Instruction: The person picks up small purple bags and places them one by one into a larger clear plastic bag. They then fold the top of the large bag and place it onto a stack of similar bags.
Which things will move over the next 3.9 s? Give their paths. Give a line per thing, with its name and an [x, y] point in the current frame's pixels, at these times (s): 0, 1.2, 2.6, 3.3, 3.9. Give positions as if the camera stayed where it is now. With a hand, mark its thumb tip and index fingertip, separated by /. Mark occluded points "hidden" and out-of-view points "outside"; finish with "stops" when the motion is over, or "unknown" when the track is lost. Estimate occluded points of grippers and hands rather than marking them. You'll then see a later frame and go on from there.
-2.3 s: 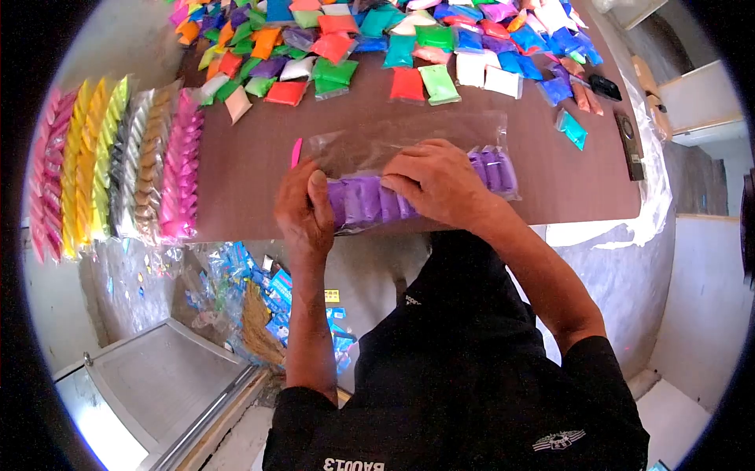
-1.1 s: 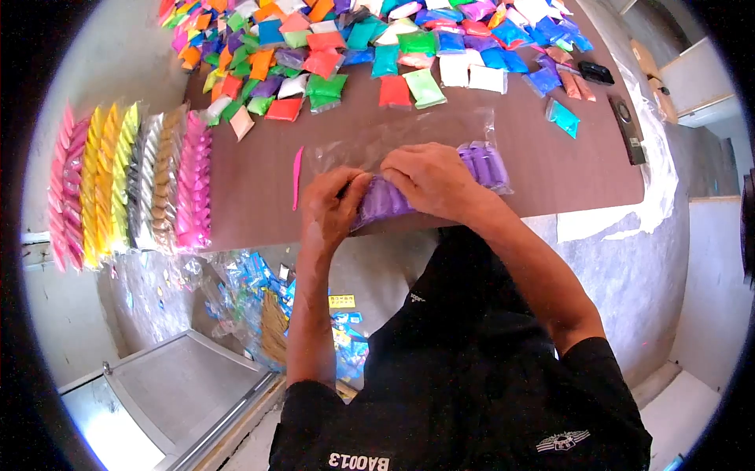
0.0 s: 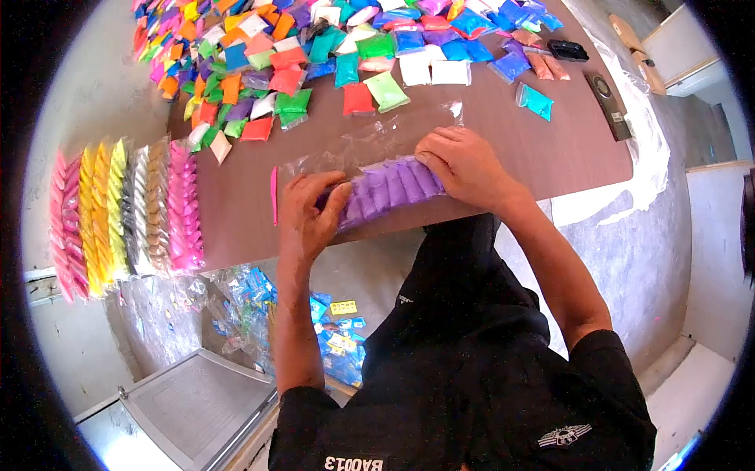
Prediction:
left hand: [345, 189]/[342, 181] [398, 170]/[397, 160] [317, 166]/[317, 159] [320, 222]/[328, 208] [321, 230]/[333, 212]
right hand: [425, 157]/[426, 154] [424, 158]/[422, 153] [381, 222]/[376, 194] [381, 218]/[377, 193] [405, 218]/[399, 196]

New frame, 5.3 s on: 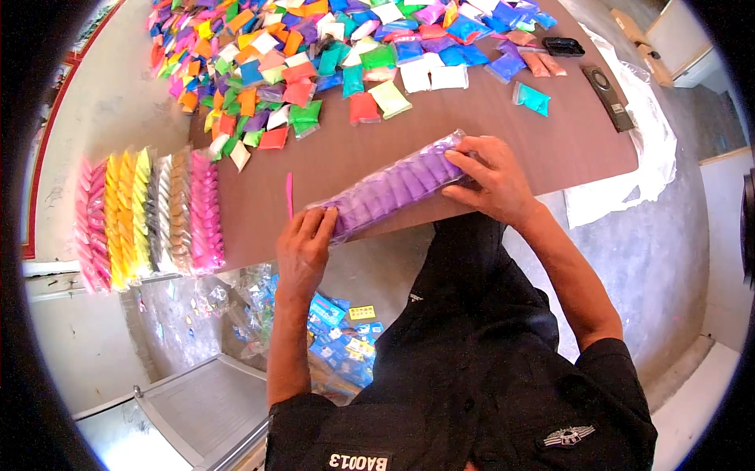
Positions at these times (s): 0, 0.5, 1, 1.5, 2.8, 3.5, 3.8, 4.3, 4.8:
left hand: [323, 232]/[330, 210] [325, 230]/[327, 208] [473, 431]/[499, 415] [425, 188]/[402, 144] [341, 247]/[315, 228] [418, 211]/[395, 179] [369, 232]/[346, 207] [454, 198]/[432, 167] [363, 234]/[336, 213]

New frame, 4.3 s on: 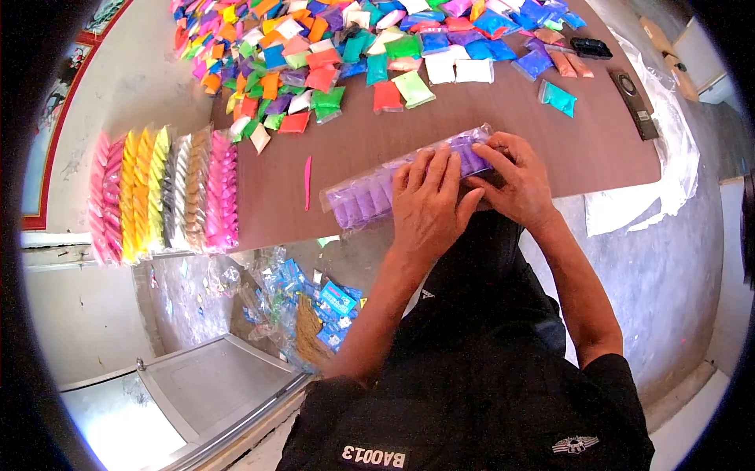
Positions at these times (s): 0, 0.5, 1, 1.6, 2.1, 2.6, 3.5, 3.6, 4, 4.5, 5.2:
clear plastic bag of purple packets: [410, 181] [412, 178] [411, 178] [408, 193] [401, 204] [407, 199] [411, 194] [412, 194] [414, 191] [417, 192] [416, 205]
left hand: [473, 193]/[453, 159] [378, 223]/[353, 199] [378, 223]/[348, 179] [375, 243]/[358, 214] [382, 250]/[357, 219] [447, 214]/[430, 176] [445, 203]/[435, 176] [445, 203]/[436, 176] [441, 207]/[435, 180] [373, 242]/[359, 218] [365, 244]/[359, 219]
right hand: [475, 179]/[478, 148] [473, 180]/[480, 148] [471, 181]/[478, 148] [474, 188]/[476, 157] [478, 191]/[476, 161] [475, 191]/[476, 157] [454, 198]/[450, 162] [460, 198]/[455, 163] [462, 198]/[455, 169] [460, 197]/[459, 170] [474, 214]/[467, 178]

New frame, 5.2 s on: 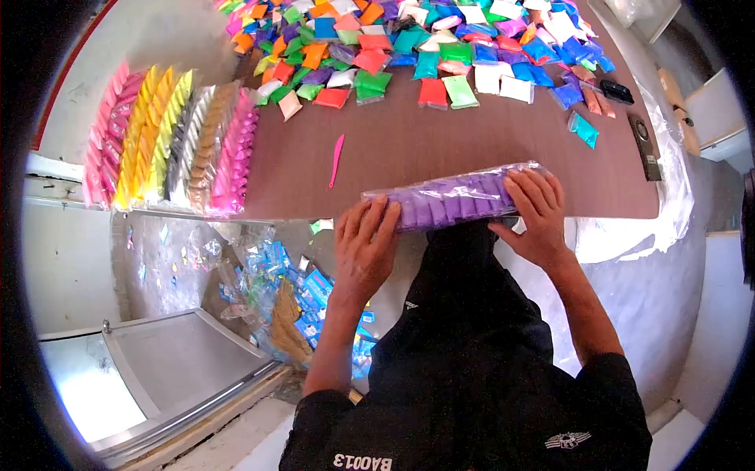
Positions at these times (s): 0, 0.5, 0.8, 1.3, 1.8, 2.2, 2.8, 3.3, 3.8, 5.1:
clear plastic bag of purple packets: [453, 199] [453, 203] [412, 192] [259, 149] [201, 144] [204, 140] stops
left hand: [391, 230]/[393, 204] [382, 220]/[372, 201] [344, 215]/[340, 207] [207, 202]/[218, 202] [169, 206]/[182, 207] [180, 199]/[175, 211] [179, 201]/[172, 213] [177, 211]/[172, 223] [200, 207]/[186, 200] [343, 161]/[329, 150]
right hand: [501, 218]/[504, 183] [512, 201]/[514, 149] [466, 163]/[468, 119] [276, 86]/[288, 61] [202, 81]/[217, 69] [209, 78]/[216, 73] [210, 75]/[217, 77] [241, 69]/[248, 63] [425, 143]/[420, 132] [498, 161]/[497, 155]

